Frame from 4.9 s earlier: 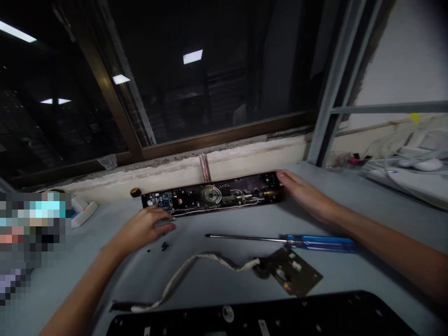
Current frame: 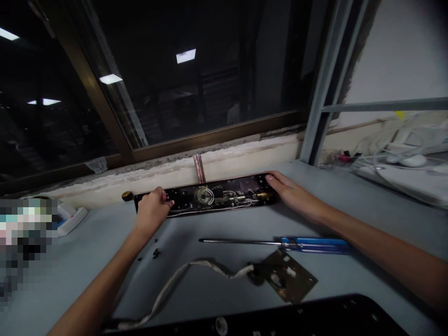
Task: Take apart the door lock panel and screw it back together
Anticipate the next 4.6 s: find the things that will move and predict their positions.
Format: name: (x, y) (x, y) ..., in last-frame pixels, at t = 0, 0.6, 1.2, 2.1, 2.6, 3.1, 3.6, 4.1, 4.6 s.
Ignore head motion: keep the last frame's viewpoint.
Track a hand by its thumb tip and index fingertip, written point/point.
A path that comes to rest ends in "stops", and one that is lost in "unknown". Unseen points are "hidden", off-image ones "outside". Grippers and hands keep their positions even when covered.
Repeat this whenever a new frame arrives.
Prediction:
left hand: (169, 202)/(165, 203) (170, 198)/(167, 185) (172, 201)/(173, 188) (133, 247)/(128, 253) (138, 262)/(143, 267) (130, 224)/(133, 227) (133, 208)/(143, 213) (132, 206)/(139, 204) (131, 210)/(140, 205)
right hand: (266, 176)/(255, 177) (266, 176)/(256, 178) (265, 177)/(256, 177) (267, 178)/(262, 180) (268, 182)/(266, 185) (270, 180)/(262, 184) (267, 176)/(265, 187) (273, 168)/(274, 179) unknown

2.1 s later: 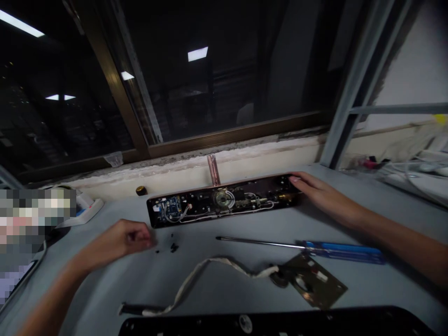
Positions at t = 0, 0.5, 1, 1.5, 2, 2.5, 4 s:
small round metal hub: (280, 277) (280, 277) (280, 277) (280, 277) (280, 277) hidden (223, 196)
left hand: (152, 237)/(147, 243) (157, 253)/(161, 258) (150, 216)/(151, 219) (152, 200)/(160, 207) (150, 198)/(157, 197) (150, 203)/(158, 199) (150, 203)/(156, 206)
right hand: (290, 179)/(282, 180) (290, 182)/(286, 186) (292, 181)/(282, 185) (291, 177)/(287, 188) (298, 169)/(298, 180) unknown

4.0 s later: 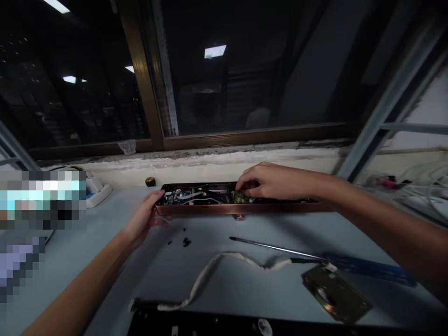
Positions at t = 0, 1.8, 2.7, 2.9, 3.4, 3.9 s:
square brass-colored metal plate: (335, 295) (304, 205) (251, 190) (250, 194) stops
right hand: (247, 192)/(236, 194) (304, 208)/(287, 203) (250, 196)/(241, 190) (261, 200)/(249, 192) (277, 203)/(258, 191) (268, 198)/(257, 196)

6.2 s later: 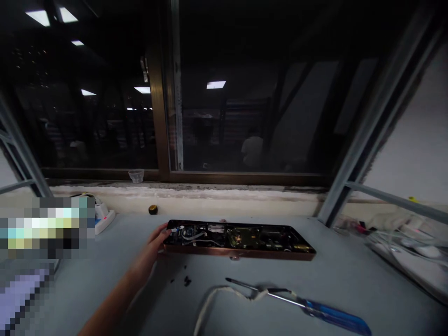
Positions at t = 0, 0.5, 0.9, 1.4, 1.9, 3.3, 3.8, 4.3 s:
long black back plate: hidden (242, 213) (251, 221) (255, 228) (254, 226) hidden hidden hidden
white wrapped cable: (215, 289) (215, 289) (215, 289) hidden hidden hidden (262, 265) (241, 222)
left hand: (170, 229)/(170, 225) (170, 229)/(168, 223) (173, 215)/(171, 200) (201, 252)/(209, 221) (204, 240)/(207, 214) unknown

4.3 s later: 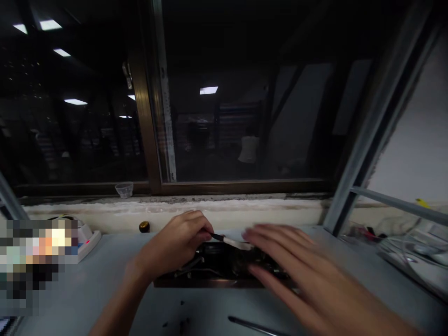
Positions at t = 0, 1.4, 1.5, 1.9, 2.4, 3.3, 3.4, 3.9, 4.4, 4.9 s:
white wrapped cable: (242, 245) (209, 214) (207, 212) (202, 211) (223, 223) (216, 220) (216, 220) (222, 217) (220, 221) (226, 229)
left hand: (206, 231)/(210, 238) (190, 255)/(195, 253) (190, 255)/(194, 253) (188, 255)/(192, 252) (187, 255)/(196, 252) (186, 253)/(189, 253) (184, 254)/(187, 253) (184, 254)/(190, 253) (183, 254)/(188, 254) (181, 254)/(186, 254)
right hand: (243, 262)/(228, 234) (197, 249)/(197, 252) (197, 249)/(197, 253) (197, 248)/(196, 255) (195, 247)/(193, 248) (190, 250)/(188, 253) (191, 250)/(188, 253) (192, 246)/(189, 244) (193, 248)/(191, 253) (185, 250)/(184, 250)

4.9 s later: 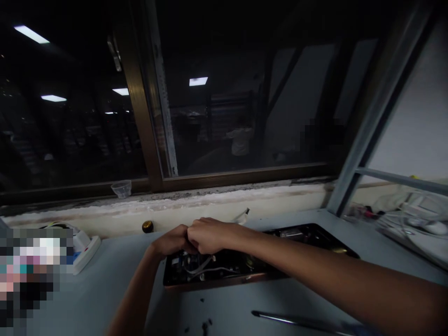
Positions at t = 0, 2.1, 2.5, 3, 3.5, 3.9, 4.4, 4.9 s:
long black back plate: hidden outside (366, 133) (331, 151) (301, 166) (315, 174) (270, 189) (271, 235)
white wrapped cable: (237, 221) (303, 244) (260, 233) (223, 207) (224, 193) (238, 199) (250, 175) (247, 226)
right hand: (198, 248)/(196, 248) (380, 319)/(348, 253) (379, 144)/(318, 148) (328, 161)/(310, 158) (301, 169)/(288, 163) (315, 160)/(288, 161) (274, 199)/(259, 175) (275, 249)/(257, 219)

